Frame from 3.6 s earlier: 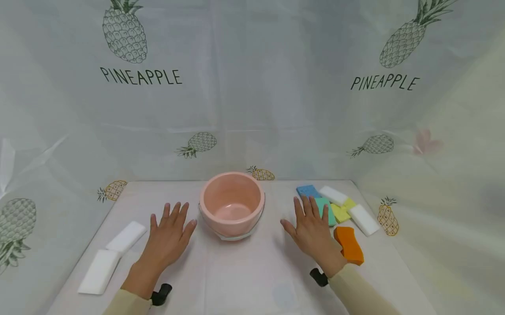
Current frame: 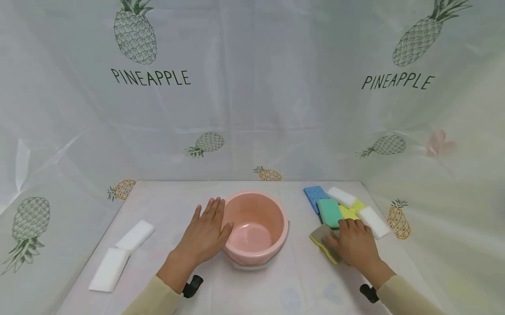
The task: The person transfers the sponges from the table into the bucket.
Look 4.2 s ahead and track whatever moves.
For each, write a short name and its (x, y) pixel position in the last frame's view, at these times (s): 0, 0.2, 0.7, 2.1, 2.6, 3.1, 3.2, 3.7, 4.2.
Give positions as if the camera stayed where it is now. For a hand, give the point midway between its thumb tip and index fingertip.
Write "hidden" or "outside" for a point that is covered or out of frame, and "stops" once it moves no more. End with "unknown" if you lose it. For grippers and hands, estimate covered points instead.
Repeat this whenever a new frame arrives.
gray and yellow sponge: (328, 243) (328, 243) (326, 243) (255, 220) (254, 223) (252, 230) (251, 236) (252, 243) (252, 243)
right hand: (338, 235) (339, 247) (340, 251) (260, 224) (257, 228) (258, 230) (258, 230) (271, 213) (338, 204)

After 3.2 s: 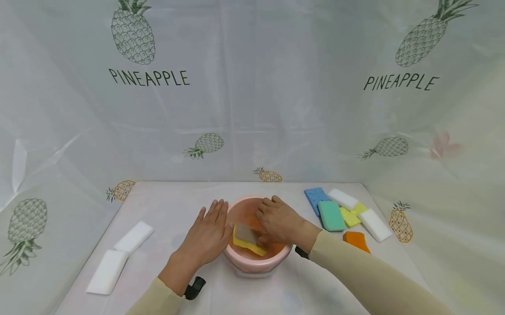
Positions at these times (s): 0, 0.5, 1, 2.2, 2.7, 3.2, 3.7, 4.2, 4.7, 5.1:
orange sponge: (357, 242) (357, 242) (357, 242) (361, 241) (322, 197) (258, 204) (249, 225) (247, 229) (247, 236) (247, 236)
right hand: (258, 233) (270, 215) (339, 207) (373, 256) (339, 206) (272, 209) (258, 226) (255, 231) (267, 212) (321, 205)

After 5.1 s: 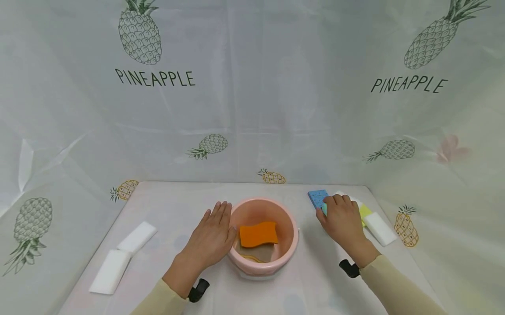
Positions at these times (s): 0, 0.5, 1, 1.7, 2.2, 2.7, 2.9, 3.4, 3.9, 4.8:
green sponge: (324, 208) (335, 215) (335, 216) (282, 201) (257, 221) (255, 229) stops
right hand: (326, 208) (344, 231) (345, 232) (293, 206) (264, 223) (263, 232) (263, 233) (263, 234) (269, 220) (331, 203)

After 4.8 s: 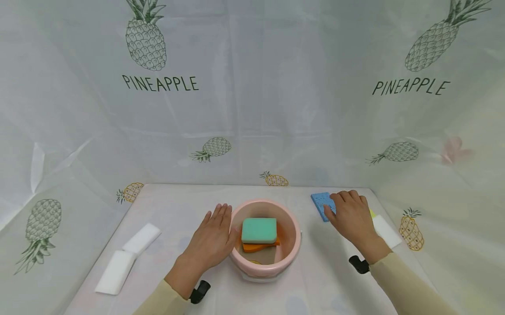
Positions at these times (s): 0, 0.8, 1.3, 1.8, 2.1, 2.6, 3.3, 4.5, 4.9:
white sponge: (387, 232) (387, 232) (387, 232) (380, 229) (379, 229) (368, 217) (298, 204) (258, 241) (257, 251)
right hand: (333, 205) (374, 222) (394, 244) (395, 246) (395, 245) (384, 230) (313, 213) (271, 244) (268, 246)

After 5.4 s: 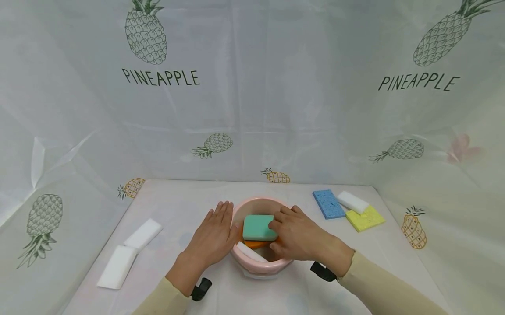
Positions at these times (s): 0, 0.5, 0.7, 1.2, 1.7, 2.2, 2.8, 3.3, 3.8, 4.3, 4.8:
white sponge: (353, 202) (353, 202) (353, 202) (353, 202) (353, 202) (349, 200) (351, 199) (350, 195) (325, 192) (274, 215) (266, 232)
right hand: (274, 240) (306, 205) (328, 198) (362, 201) (367, 209) (362, 212) (366, 210) (365, 204) (340, 199) (286, 219) (277, 235)

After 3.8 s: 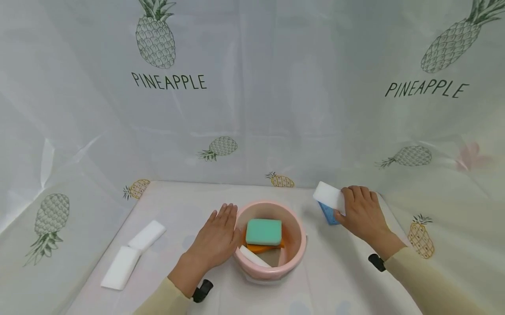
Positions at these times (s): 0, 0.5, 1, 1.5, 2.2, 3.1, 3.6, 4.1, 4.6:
white sponge: (331, 197) (279, 219) (270, 236) (271, 249) stops
right hand: (345, 204) (290, 223) (280, 240) (280, 245) (280, 239) (347, 215) (342, 222) (340, 224) (337, 219)

